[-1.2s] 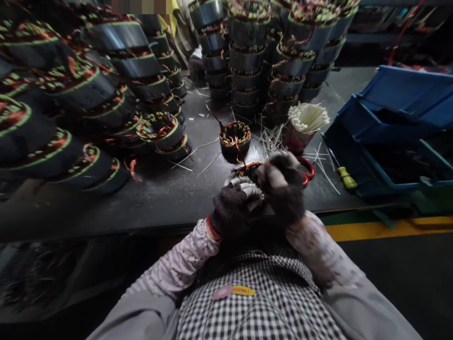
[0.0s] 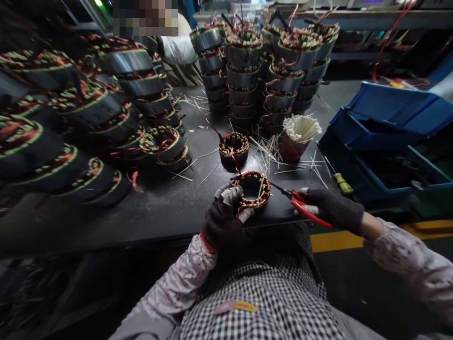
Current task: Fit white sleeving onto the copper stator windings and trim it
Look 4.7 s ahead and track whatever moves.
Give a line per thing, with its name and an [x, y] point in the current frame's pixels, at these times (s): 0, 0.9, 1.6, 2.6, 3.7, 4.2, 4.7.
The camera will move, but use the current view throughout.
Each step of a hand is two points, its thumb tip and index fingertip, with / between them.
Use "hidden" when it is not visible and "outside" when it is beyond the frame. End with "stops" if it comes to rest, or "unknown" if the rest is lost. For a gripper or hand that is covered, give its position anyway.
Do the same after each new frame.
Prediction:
copper-wound stator: [252, 191] [250, 191] [233, 130] [229, 130] stops
copper-wound stator: [161, 144] [161, 144] [161, 144] [154, 141] [238, 188] stops
red-handled scissors: [297, 201] hidden [278, 178] [278, 178] [276, 177] [288, 179] [288, 179]
left hand: [248, 206]/[239, 190] [249, 212]/[237, 187] [240, 150]/[236, 141] [189, 158]/[172, 156] [234, 200]/[240, 200] [242, 201]/[245, 195] [241, 200]/[245, 188]

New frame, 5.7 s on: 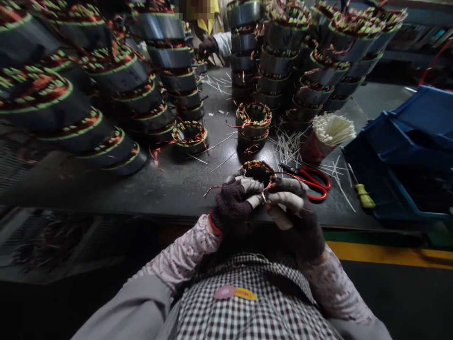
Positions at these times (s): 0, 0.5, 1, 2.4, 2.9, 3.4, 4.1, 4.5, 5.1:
thin metal pick with dark handle: hidden hidden hidden hidden hidden [282, 212] [290, 189] [295, 174] hidden
white sleeving piece: hidden hidden hidden hidden hidden [274, 198] [266, 187] [271, 198] [270, 198]
left hand: [261, 194]/[264, 191] [268, 206]/[269, 194] [248, 192]/[262, 197] [258, 183]/[257, 175] [257, 183]/[256, 170] [262, 182]/[261, 178] [262, 189]/[266, 187] stops
right hand: [268, 199]/[263, 197] [282, 164]/[279, 163] [264, 184]/[267, 168] unknown

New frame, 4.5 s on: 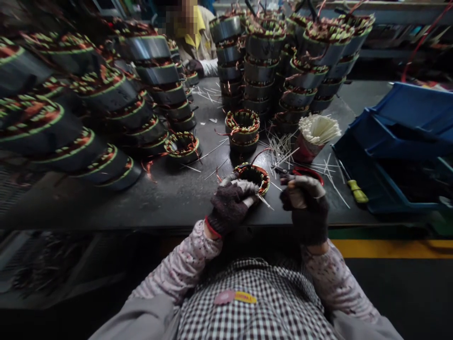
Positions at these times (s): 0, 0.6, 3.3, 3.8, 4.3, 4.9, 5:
white sleeving piece: hidden hidden hidden hidden [259, 205] [255, 196] hidden
left hand: [256, 194]/[258, 194] [255, 195]/[259, 192] [246, 197]/[244, 183] [247, 196]/[245, 179] unknown
right hand: [288, 188]/[281, 188] [268, 210]/[262, 214] unknown

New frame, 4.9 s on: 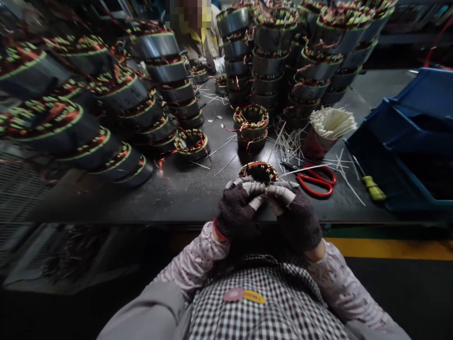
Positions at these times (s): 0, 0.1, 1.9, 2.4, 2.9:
red-handled scissors: [311, 178] [311, 178] [308, 197] [299, 209] hidden
white sleeving piece: [265, 192] hidden [281, 211] [281, 211] hidden
left hand: [261, 195]/[265, 190] [261, 195]/[266, 190] [257, 204]/[254, 183] [258, 204]/[252, 181] [262, 209]/[266, 194]
right hand: [269, 195]/[262, 191] [269, 195]/[262, 192] [297, 201]/[301, 195] [301, 217]/[299, 199] unknown

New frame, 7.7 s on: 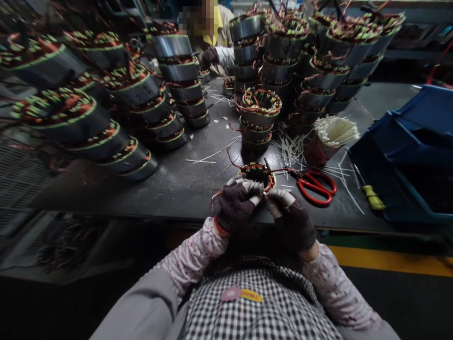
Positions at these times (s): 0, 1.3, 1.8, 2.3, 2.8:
white sleeving piece: [265, 194] [268, 181] hidden hidden hidden
left hand: [260, 194]/[263, 192] [256, 205]/[249, 183] [247, 196]/[262, 201] [254, 203]/[264, 202] [257, 192]/[261, 185]
right hand: [269, 200]/[265, 196] [280, 179]/[283, 171] [264, 187]/[260, 170] [335, 141]/[336, 143] unknown

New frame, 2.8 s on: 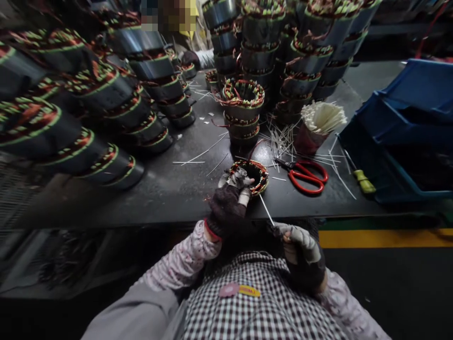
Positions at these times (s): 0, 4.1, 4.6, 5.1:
thin metal pick with dark handle: hidden [273, 217] [288, 208] [279, 198]
left hand: [247, 189]/[251, 181] [256, 193]/[255, 175] [260, 205]/[262, 201] [262, 206]/[262, 203]

